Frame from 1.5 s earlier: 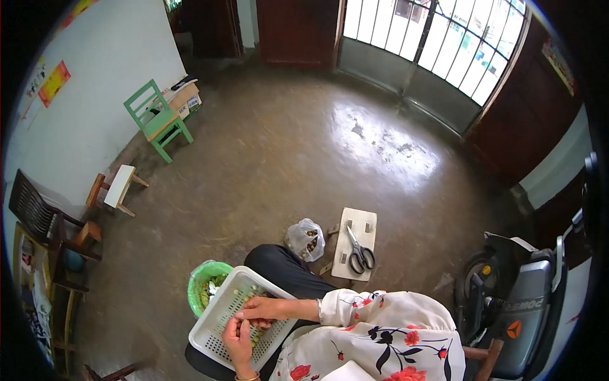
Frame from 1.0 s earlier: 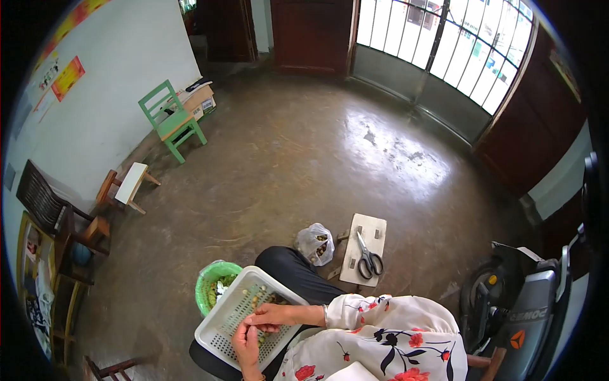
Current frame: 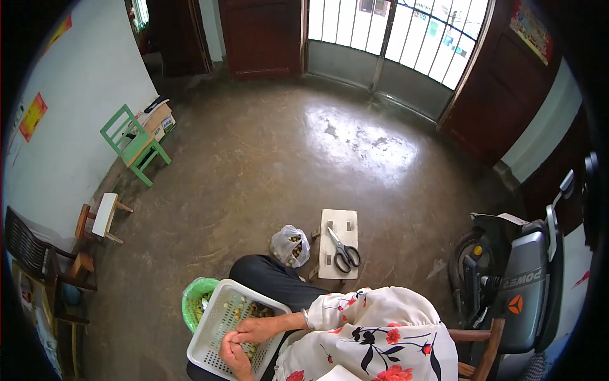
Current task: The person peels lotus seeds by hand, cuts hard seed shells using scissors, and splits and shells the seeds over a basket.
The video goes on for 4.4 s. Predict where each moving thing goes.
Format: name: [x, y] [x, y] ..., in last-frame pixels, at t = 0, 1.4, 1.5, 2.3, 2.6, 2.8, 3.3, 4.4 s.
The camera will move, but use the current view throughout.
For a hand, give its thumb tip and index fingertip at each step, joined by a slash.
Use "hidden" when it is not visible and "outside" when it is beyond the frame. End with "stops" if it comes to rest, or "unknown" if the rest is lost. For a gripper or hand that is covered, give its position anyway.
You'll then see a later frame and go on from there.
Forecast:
lotus seed: hidden [227, 337] [227, 337] [230, 327] [228, 325] [227, 325] [231, 328] [238, 331]
left hand: [232, 340]/[233, 332] [220, 338]/[221, 336] [219, 338]/[218, 337] [173, 324]/[170, 321] [171, 323]/[167, 321] [189, 332]/[182, 326] [230, 335]/[228, 329] [241, 339]/[236, 331]
right hand: [234, 340]/[242, 341] [229, 331]/[229, 338] [228, 331]/[226, 337] [230, 321]/[229, 326] [231, 321]/[226, 325] [231, 320]/[226, 324] [231, 328]/[236, 332] [238, 329]/[243, 332]

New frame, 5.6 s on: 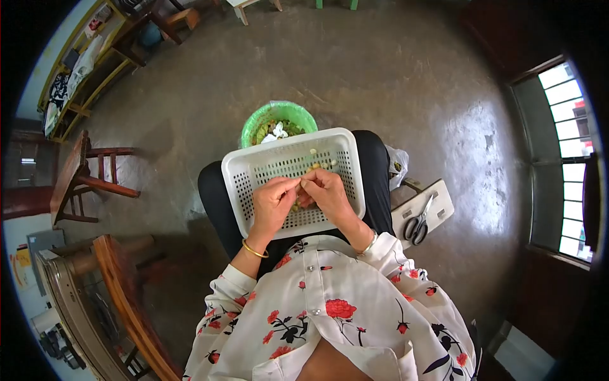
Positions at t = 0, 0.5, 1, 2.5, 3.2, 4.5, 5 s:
left hand: [292, 188]/[298, 179] [298, 188]/[301, 178] [297, 193]/[302, 186] [300, 196]/[302, 191] [293, 192]/[301, 187] [298, 188]/[297, 182] [272, 159]/[271, 156]
right hand: [304, 182]/[302, 187] [310, 181]/[307, 184] [307, 189]/[307, 188] [306, 194]/[304, 190] [315, 184]/[308, 185] [307, 187]/[302, 182] [309, 178]/[306, 173]

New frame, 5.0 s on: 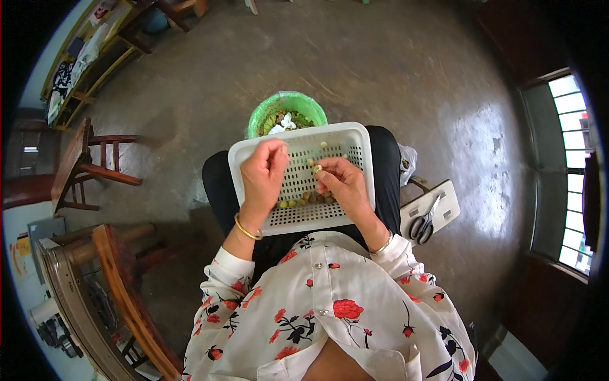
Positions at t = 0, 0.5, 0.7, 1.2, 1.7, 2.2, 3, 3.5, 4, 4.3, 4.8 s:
lotus seed: hidden hidden [244, 113] [280, 156] [307, 177] [312, 178] [312, 182] [312, 186] stops
left hand: [283, 151]/[282, 148] [253, 99]/[253, 101] [236, 103]/[249, 95] [270, 146]/[278, 150] [300, 172]/[303, 169] [310, 188]/[313, 171] [307, 190]/[310, 174] [305, 197]/[312, 182] [301, 189]/[305, 181] [309, 199]/[310, 188] [302, 192]/[307, 184]
right hand: [320, 172]/[317, 168] [321, 166]/[319, 155] [326, 167]/[322, 157] [323, 180]/[318, 172] [316, 179]/[311, 170] [319, 181]/[309, 173] [319, 186]/[313, 181] [316, 189]/[314, 190] [319, 193]/[320, 195] [320, 194]/[322, 197] [316, 194]/[321, 189]

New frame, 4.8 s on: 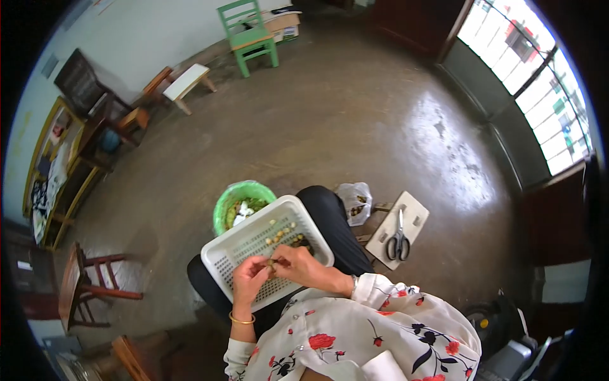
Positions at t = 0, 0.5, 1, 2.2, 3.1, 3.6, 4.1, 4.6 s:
lotus seed: [269, 263] [271, 263] [271, 260] [270, 257] [272, 261] [272, 257] [277, 249] [277, 245]
lotus seed shell piece: hidden hidden hidden hidden hidden [269, 261] [206, 212] hidden
left hand: [267, 267]/[268, 259] [270, 268]/[274, 260] [270, 265]/[272, 257] [270, 263]/[268, 249] [276, 264]/[272, 250] [269, 262]/[268, 251] [208, 218]/[200, 207] [244, 244]/[241, 239]
right hand: [275, 265]/[278, 260] [276, 268]/[275, 261] [276, 265]/[274, 257] [275, 253]/[271, 257] [277, 253]/[279, 257] [276, 253]/[275, 256] [281, 246]/[273, 245] [282, 240]/[275, 243]

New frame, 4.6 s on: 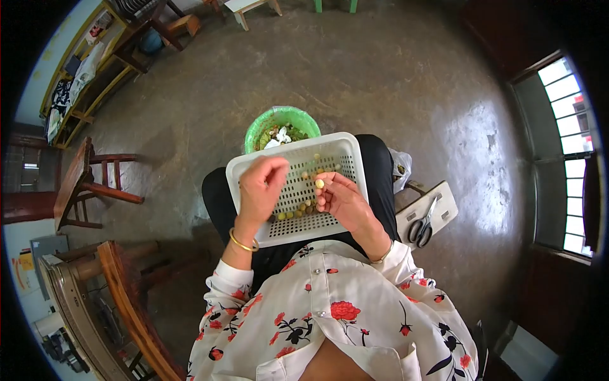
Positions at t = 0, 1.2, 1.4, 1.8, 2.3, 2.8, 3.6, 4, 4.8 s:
lotus seed: [320, 183] [314, 196] [313, 195] [313, 190] [310, 191] [306, 193] [309, 199] [310, 193] [307, 191]
left hand: [285, 170]/[283, 163] [307, 203]/[314, 187] [306, 203]/[313, 188] [307, 194]/[313, 182] [300, 192]/[307, 185] [304, 200]/[309, 186] [304, 202]/[309, 195] [307, 197]/[312, 190] [304, 195]/[308, 184]
right hand: [328, 179]/[318, 179] [318, 193]/[313, 195] [316, 192]/[311, 195] [317, 187]/[311, 187] [322, 188]/[312, 187] [312, 195]/[308, 196] [315, 196]/[312, 201] [317, 192]/[312, 195] [312, 193]/[310, 195]

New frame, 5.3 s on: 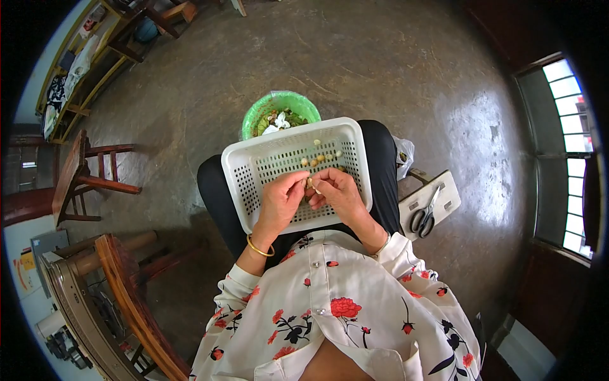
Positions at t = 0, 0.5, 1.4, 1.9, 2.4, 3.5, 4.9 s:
left hand: [303, 184]/[306, 174] [253, 112]/[252, 100] [295, 195]/[293, 188] [304, 205]/[300, 198] [336, 199]/[342, 179] [334, 186]/[340, 173] [341, 174]/[339, 168]
right hand: [316, 181]/[312, 182] [318, 178]/[315, 179] [346, 166]/[341, 171] [344, 176]/[340, 183] [397, 165]/[387, 163] [390, 165]/[382, 164] [347, 207]/[338, 208]

